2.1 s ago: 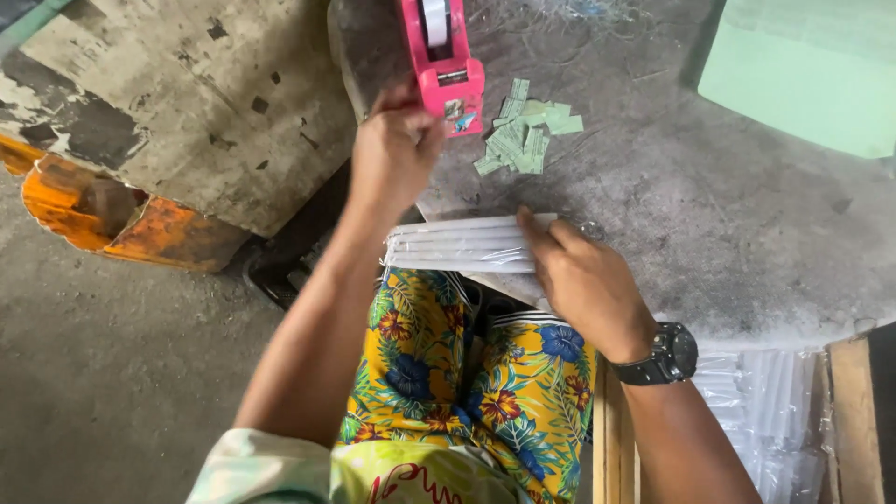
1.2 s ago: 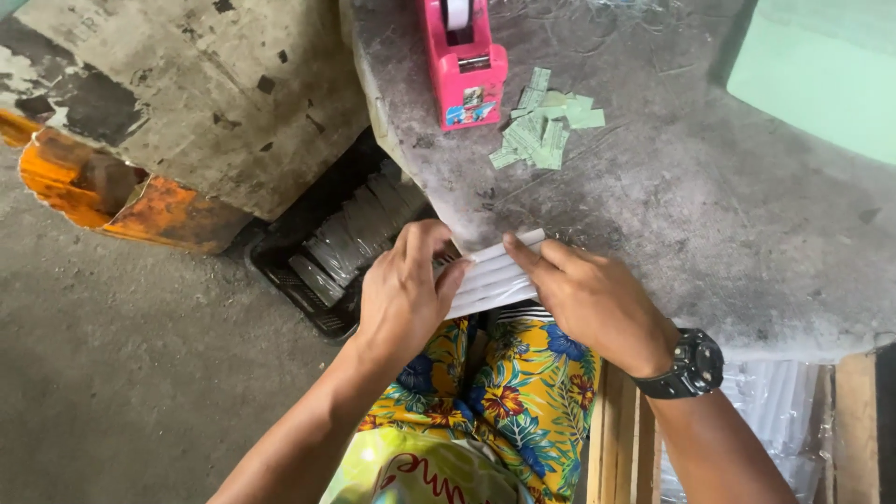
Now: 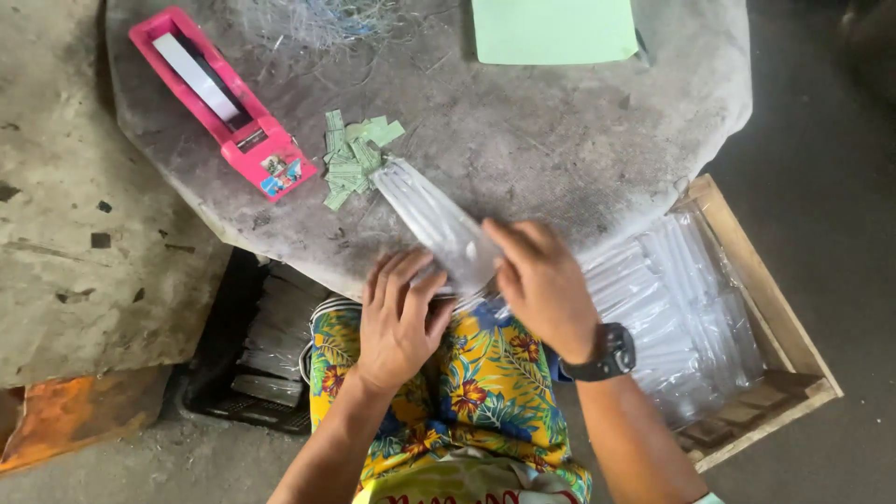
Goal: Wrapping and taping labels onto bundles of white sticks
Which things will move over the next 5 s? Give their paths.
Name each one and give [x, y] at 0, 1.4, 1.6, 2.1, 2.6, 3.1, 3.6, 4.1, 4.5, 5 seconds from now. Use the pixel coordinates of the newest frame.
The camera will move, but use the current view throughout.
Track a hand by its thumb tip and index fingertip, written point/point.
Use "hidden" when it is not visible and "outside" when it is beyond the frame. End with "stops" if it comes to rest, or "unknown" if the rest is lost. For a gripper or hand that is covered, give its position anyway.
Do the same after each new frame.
plastic-wrapped bundle of white sticks: [437, 224] [418, 205] [420, 205] [424, 202] [413, 207] [417, 208] [417, 208] [418, 207] [422, 210] [411, 209]
left hand: [457, 292]/[444, 272] [404, 283]/[405, 285] [404, 284]/[406, 291] [398, 274]/[393, 265] [412, 277]/[411, 281] [411, 275]/[405, 283] [412, 274]/[409, 283] [413, 274]/[404, 257] [421, 278]/[410, 277] [422, 283]/[411, 284]
right hand: [501, 256]/[481, 217] [406, 282]/[417, 279] [404, 284]/[417, 286] [412, 274]/[422, 282] [428, 285]/[433, 264] [430, 264]/[432, 264] [432, 272]/[440, 280] [426, 264]/[437, 269] [439, 283]/[450, 268] [431, 279]/[436, 278]

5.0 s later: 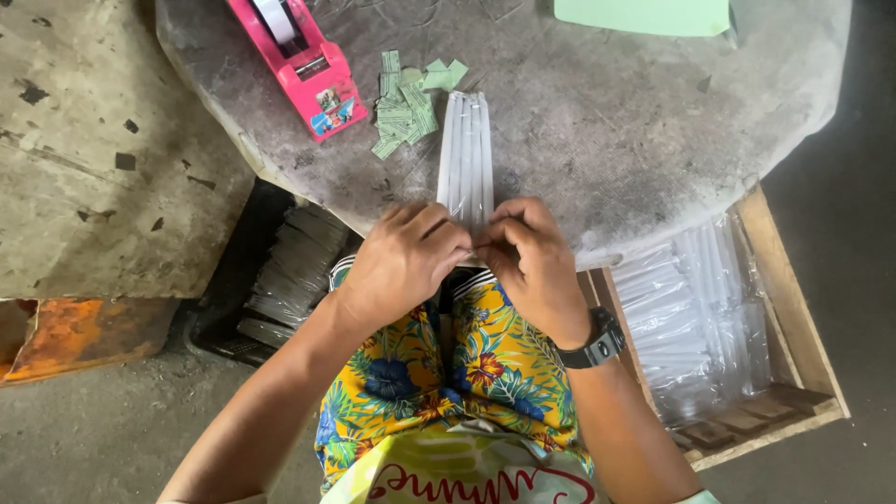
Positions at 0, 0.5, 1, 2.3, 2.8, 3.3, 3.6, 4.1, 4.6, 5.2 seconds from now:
plastic-wrapped bundle of white sticks: [466, 168] [463, 212] [489, 219] [504, 138] [514, 132] [500, 154] [501, 167] [497, 148] [547, 152] [489, 195]
left hand: [469, 248]/[456, 248] [466, 291]/[458, 294] [474, 302]/[457, 305] [295, 33]/[290, 81] [332, 106]/[326, 103] [483, 230]/[490, 230] [507, 231]/[512, 227] [465, 213]/[449, 170] [442, 253]/[450, 237] [384, 248]/[389, 224]
right hand: [477, 246]/[482, 245] [477, 284]/[472, 250] [482, 271]/[471, 283] [487, 217]/[495, 211] [492, 203]/[494, 194] [504, 201]/[494, 193] [498, 221]/[485, 212] [467, 240]/[451, 235] [474, 221]/[471, 209] [437, 266]/[429, 199]

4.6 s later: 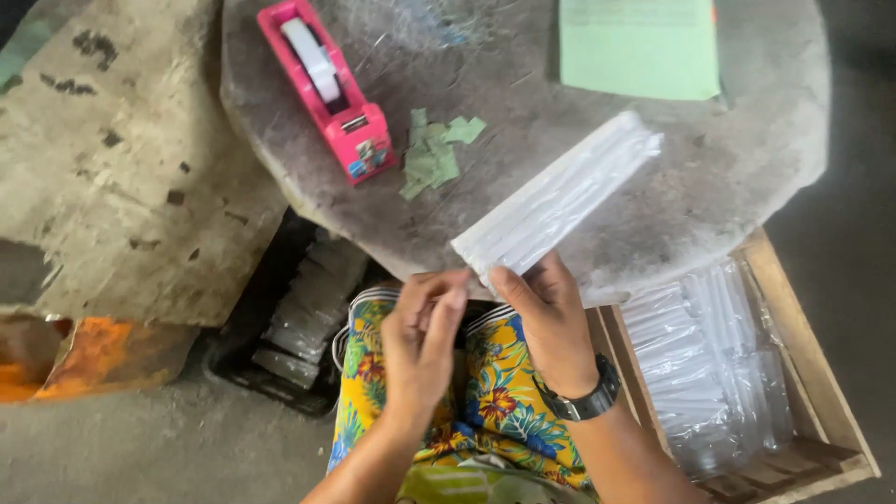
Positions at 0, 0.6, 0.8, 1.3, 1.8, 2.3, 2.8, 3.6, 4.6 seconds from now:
plastic-wrapped bundle of white sticks: [557, 203] [506, 238] [493, 226] [400, 300] [297, 349] [276, 331] hidden hidden hidden
left hand: [463, 289]/[469, 274] [412, 282]/[416, 261] [391, 299]/[407, 282] [382, 350]/[385, 337] [302, 364]/[305, 366] [309, 366]/[316, 368] [302, 323]/[304, 317] [379, 295]/[359, 277] [434, 295]/[421, 282]
right hand: [493, 260]/[489, 250] [459, 300]/[450, 241] [495, 246]/[482, 241] [398, 321]/[393, 306] [428, 241]/[443, 233] [452, 238]/[461, 234] [442, 281]/[432, 276] [706, 284]/[713, 275] [809, 288]/[797, 290]

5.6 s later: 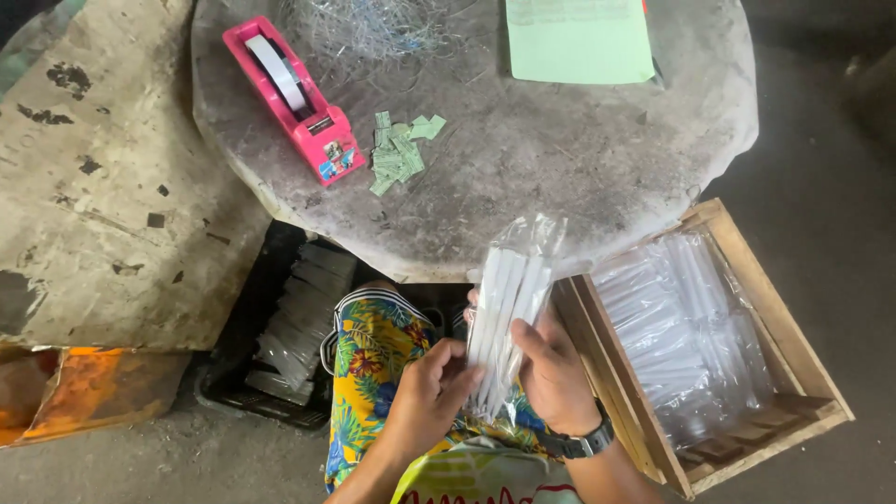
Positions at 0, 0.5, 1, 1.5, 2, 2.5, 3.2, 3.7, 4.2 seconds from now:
plastic-wrapped bundle of white sticks: [507, 325] [491, 336] [481, 345] [522, 337] [539, 342] [542, 337] [524, 347] [514, 351] [507, 354]
small green paper label: hidden hidden hidden hidden hidden hidden hidden [439, 204] [457, 190]
left hand: [481, 370]/[473, 371] [466, 353]/[451, 361] [453, 354]/[438, 353] [417, 275]/[407, 285] [385, 167]/[382, 157] [401, 166]/[396, 177] [423, 190]/[426, 195] [439, 211]/[424, 191] [458, 202]/[445, 214]
right hand: [516, 322]/[495, 278] [521, 293]/[477, 276] [495, 311]/[469, 285] [539, 291]/[507, 267] [560, 302]/[514, 283] [561, 299]/[518, 282] [540, 306]/[498, 291] [529, 309]/[488, 297] [524, 319]/[467, 312]

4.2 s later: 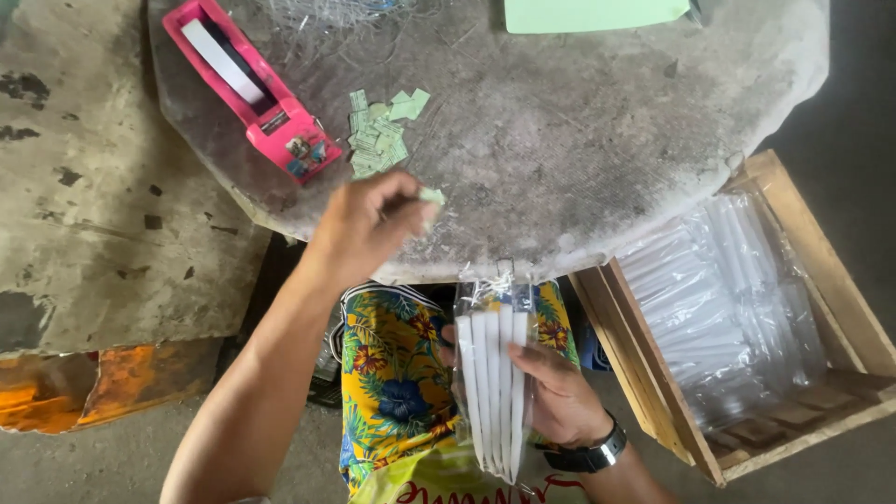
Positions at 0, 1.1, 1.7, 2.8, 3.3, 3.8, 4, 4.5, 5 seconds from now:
plastic-wrapped bundle of white sticks: [494, 388] [479, 432] [484, 394] [437, 206] [441, 200] [430, 205] [433, 206] [432, 211] [430, 216]
small green paper label: [431, 197] [473, 390] [484, 431] hidden hidden hidden hidden hidden hidden
left hand: [432, 211]/[419, 226] [463, 378]/[453, 373] [434, 315]/[418, 250] [407, 234]/[404, 243] [411, 242]/[417, 244] [416, 240]/[421, 241] [420, 239]/[421, 241] [417, 239]/[418, 243] [414, 237]/[412, 242]
right hand: [512, 350]/[452, 334] [489, 406]/[438, 383] [497, 356]/[452, 334] [526, 247]/[531, 229] [502, 228]/[528, 156] [469, 231]/[521, 159] [471, 239]/[522, 163] [469, 236]/[505, 154] [458, 270]/[482, 188]

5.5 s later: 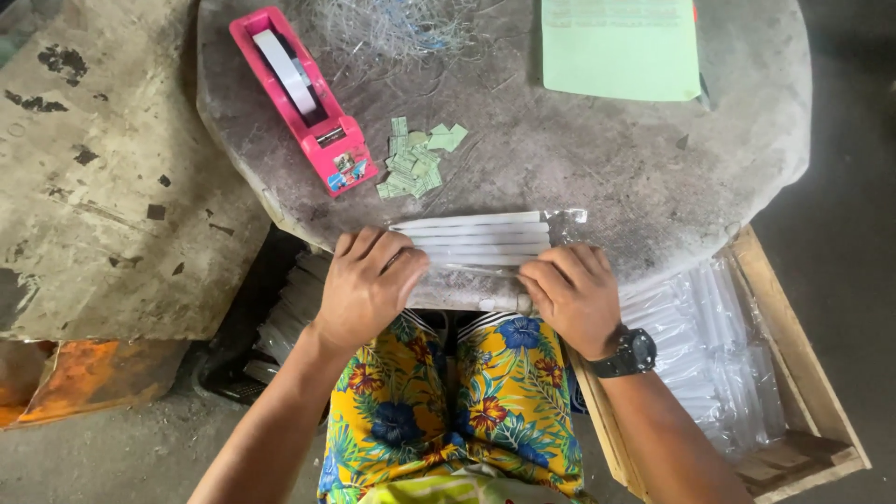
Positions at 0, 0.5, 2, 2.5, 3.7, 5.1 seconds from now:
plastic-wrapped bundle of white sticks: [472, 241] [468, 247] [455, 271] [453, 280] [455, 276] [440, 283]
left hand: [424, 260]/[416, 266] [413, 271]/[412, 273] [425, 324]/[378, 253] [310, 106]/[285, 160] [406, 268]/[406, 270] [401, 311]/[401, 305]
right hand: [517, 273]/[523, 272] [522, 275]/[530, 277] [519, 263]/[499, 235] [514, 264]/[501, 242] [514, 262]/[496, 235] [498, 264]/[479, 238]

